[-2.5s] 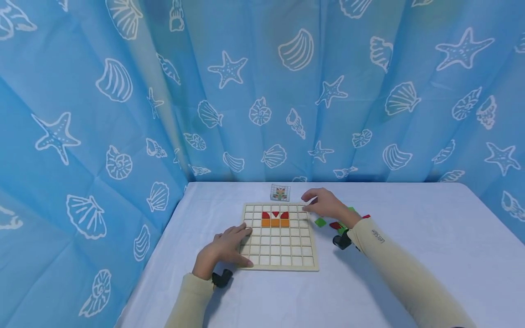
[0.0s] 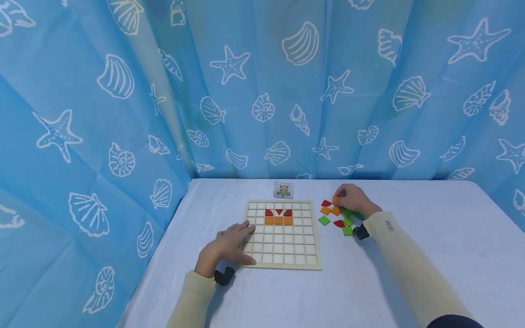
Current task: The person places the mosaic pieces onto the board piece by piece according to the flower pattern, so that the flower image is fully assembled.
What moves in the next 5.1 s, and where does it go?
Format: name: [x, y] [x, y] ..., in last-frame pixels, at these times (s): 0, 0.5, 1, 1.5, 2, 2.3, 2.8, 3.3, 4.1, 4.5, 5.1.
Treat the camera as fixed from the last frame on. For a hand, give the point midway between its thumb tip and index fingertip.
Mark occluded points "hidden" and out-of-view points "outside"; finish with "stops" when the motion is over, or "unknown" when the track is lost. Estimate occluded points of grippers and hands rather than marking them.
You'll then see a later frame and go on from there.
orange square tile: [337, 200] [342, 190] [344, 183] [324, 184] [316, 191] [309, 198] [298, 205] [288, 216] [277, 227] stops
right hand: [335, 199] [340, 190] [340, 183] [321, 184] [313, 192] [307, 197] [298, 204] [288, 214] [280, 223] stops

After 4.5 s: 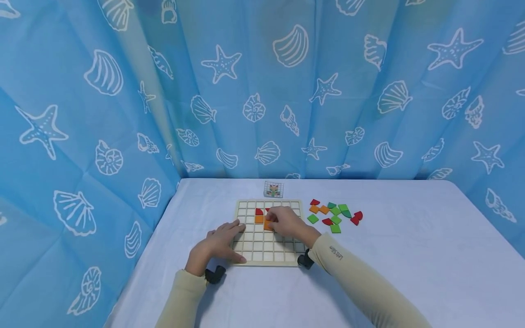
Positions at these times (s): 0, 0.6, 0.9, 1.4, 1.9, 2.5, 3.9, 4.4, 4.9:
right hand: [271, 221] [271, 225] [271, 225] [270, 223] [278, 216] [294, 210] [349, 203] [341, 202] [345, 210]

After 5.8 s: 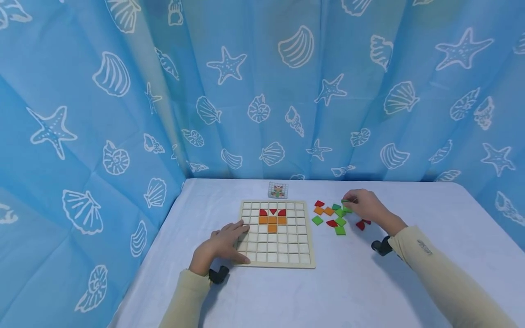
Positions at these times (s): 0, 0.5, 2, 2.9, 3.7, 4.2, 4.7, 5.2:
dark green quarter-circle tile: [346, 202] [319, 206] [270, 222] [264, 226] stops
right hand: [343, 203] [319, 206] [272, 217] [265, 225] stops

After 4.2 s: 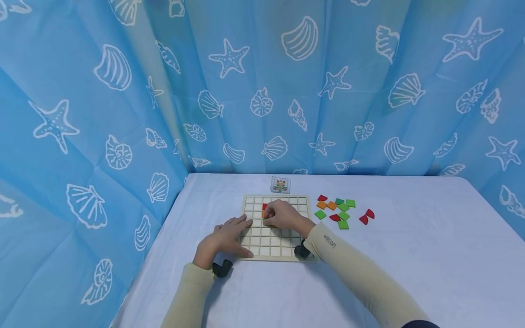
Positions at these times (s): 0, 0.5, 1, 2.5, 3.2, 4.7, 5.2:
dark green quarter-circle tile: [339, 201] [339, 201] [339, 201] [339, 201] [338, 201] [333, 185] [315, 193]
right hand: [268, 219] [268, 219] [269, 218] [334, 193] [338, 199] [329, 186] [314, 192]

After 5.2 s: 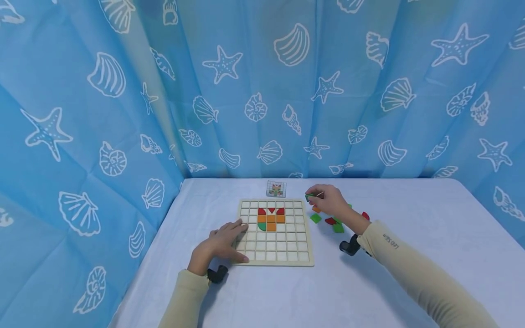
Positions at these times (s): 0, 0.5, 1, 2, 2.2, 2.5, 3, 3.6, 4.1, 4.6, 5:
dark green quarter-circle tile: [310, 196] [297, 214] [284, 224] [280, 226] stops
right hand: [309, 195] [298, 210] [288, 218] [284, 224] [284, 224] [284, 222] [288, 217] [306, 206] [321, 212] [332, 224] [335, 226]

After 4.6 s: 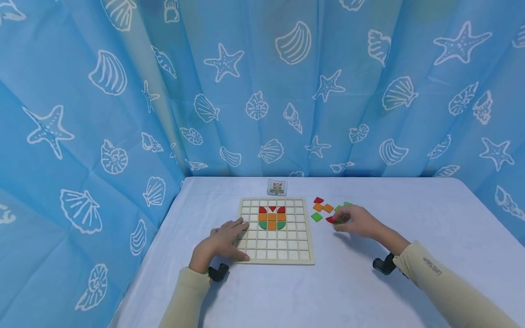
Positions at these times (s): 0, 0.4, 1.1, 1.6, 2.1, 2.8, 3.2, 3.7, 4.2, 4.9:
light green square tile: [339, 226] [339, 227] [338, 227] [337, 228] [326, 216] [309, 210] [295, 219] [280, 229] [272, 232] [271, 233]
right hand: [333, 223] [336, 225] [335, 227] [335, 229] [323, 215] [304, 209] [294, 217] [281, 226] [273, 229] [275, 232]

